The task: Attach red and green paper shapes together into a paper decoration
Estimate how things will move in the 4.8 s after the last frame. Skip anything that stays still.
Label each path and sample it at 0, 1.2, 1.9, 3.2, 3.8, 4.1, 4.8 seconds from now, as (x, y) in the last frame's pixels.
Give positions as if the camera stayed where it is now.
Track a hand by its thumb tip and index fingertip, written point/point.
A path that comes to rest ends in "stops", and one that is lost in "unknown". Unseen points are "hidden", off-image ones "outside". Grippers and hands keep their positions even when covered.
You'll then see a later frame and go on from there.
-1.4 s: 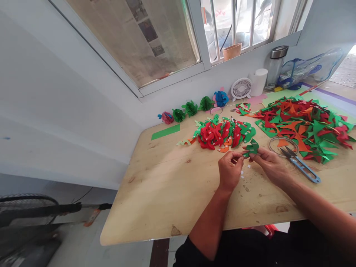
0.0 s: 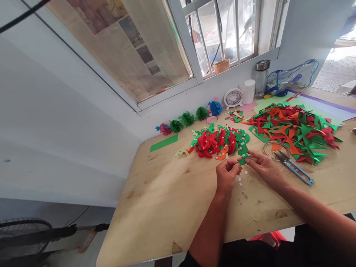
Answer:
green paper decoration with tape tabs: (243, 155) (248, 160) (252, 164) (251, 178) (249, 177) (239, 166) (243, 165)
left hand: (241, 164)/(239, 166) (247, 166)/(244, 169) (250, 172)/(248, 175) (240, 165)/(240, 161) (239, 164)/(241, 166) (236, 161)/(238, 163) (242, 165)/(245, 165)
right hand: (244, 160)/(240, 153) (250, 155)/(248, 161) (252, 152)/(249, 158) (245, 165)/(244, 172) (243, 165)/(243, 172) (245, 161)/(245, 162) (244, 165)/(243, 167)

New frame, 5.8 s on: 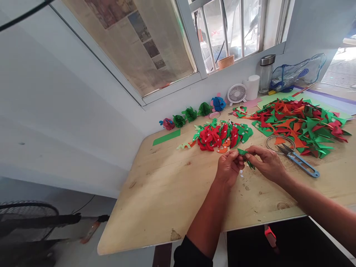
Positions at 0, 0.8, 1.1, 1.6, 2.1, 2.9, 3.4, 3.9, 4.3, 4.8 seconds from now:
left hand: (239, 152)/(238, 156) (238, 151)/(241, 155) (239, 151)/(242, 154) (241, 151)/(243, 153) (242, 151)/(241, 153) (241, 152)/(240, 154) (249, 155)/(248, 156) (249, 155)/(248, 157) (243, 152)/(245, 158) (241, 151)/(242, 156)
right hand: (246, 155)/(244, 160) (247, 154)/(246, 159) (246, 153)/(245, 159) (246, 154)/(245, 160) (246, 156)/(243, 159) (245, 154)/(243, 154) (248, 149)/(248, 152) unknown

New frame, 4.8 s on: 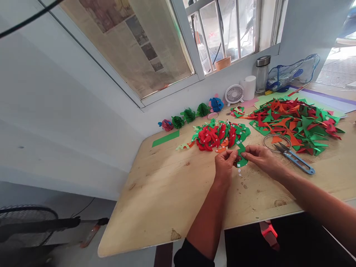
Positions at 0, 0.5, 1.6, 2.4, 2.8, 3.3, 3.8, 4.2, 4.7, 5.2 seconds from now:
green paper decoration with tape tabs: (242, 156) (240, 156) (245, 147) (246, 147) (241, 156) (239, 160) (239, 158) (232, 155) (229, 153) (228, 154)
left hand: (238, 150)/(239, 155) (237, 150)/(236, 154) (243, 152)/(245, 158) (245, 154)/(243, 153) (239, 151)/(240, 155) (237, 154)/(234, 158) (236, 152)/(234, 155) (228, 148)/(226, 151) (223, 147)/(223, 150) (223, 145)/(223, 150)
right hand: (241, 154)/(245, 160) (239, 155)/(246, 162) (243, 148)/(250, 156) (246, 147)/(249, 156) (239, 156)/(247, 162) (238, 159)/(244, 167) (241, 153)/(242, 161) (244, 144)/(244, 145) (243, 133)/(243, 128) (239, 135)/(240, 131)

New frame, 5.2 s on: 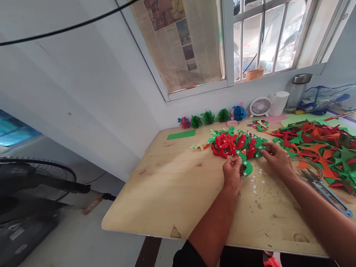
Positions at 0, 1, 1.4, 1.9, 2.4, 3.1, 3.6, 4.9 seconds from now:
green paper decoration with tape tabs: (246, 167) (251, 173) (252, 177) (251, 174) (253, 172) stops
curved green paper piece: (260, 147) (249, 160) (247, 166) (247, 165) (248, 164) stops
left hand: (243, 156)/(241, 161) (249, 158)/(246, 162) (242, 157)/(243, 160) (240, 157)/(242, 159) (243, 158)/(245, 160) (246, 160)/(247, 162) stops
right hand: (260, 150)/(261, 146) (249, 160)/(249, 163) (246, 164)/(249, 168) (248, 158)/(250, 163) (246, 162)/(246, 167) stops

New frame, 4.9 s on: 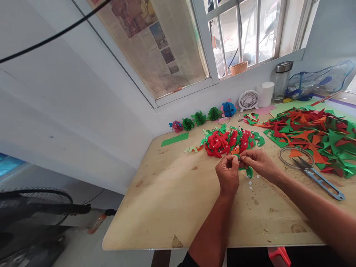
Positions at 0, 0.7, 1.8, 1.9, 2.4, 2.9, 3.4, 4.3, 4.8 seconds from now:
curved green paper piece: (241, 162) (239, 161) (236, 160) (237, 160) (237, 161) (236, 161) (237, 158) (236, 159) (235, 153)
left hand: (237, 158)/(240, 160) (234, 155)/(235, 158) (229, 154)/(231, 157) (231, 154)/(232, 156) (232, 156)/(234, 156) (229, 156)/(231, 151) (233, 156)/(231, 155) (232, 158)/(231, 154) (237, 157)/(237, 160)
right hand: (241, 159)/(241, 165) (239, 159)/(239, 164) (238, 159)/(240, 163) (238, 159)/(240, 162) (237, 160)/(239, 162) (237, 162)/(238, 163) (238, 157)/(239, 160) (238, 159)/(239, 161) (242, 151)/(243, 153)

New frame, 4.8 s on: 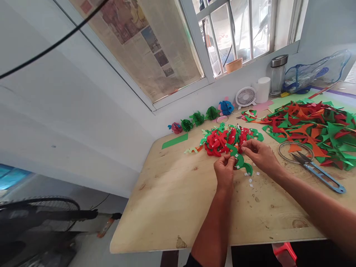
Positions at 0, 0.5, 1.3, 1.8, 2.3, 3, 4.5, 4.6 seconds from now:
right hand: (241, 149)/(242, 151) (238, 157)/(240, 161) (241, 158)/(243, 162) (241, 158)/(244, 162) (241, 158)/(240, 162) (241, 158)/(245, 163) (240, 152)/(241, 159) (239, 153)/(241, 159)

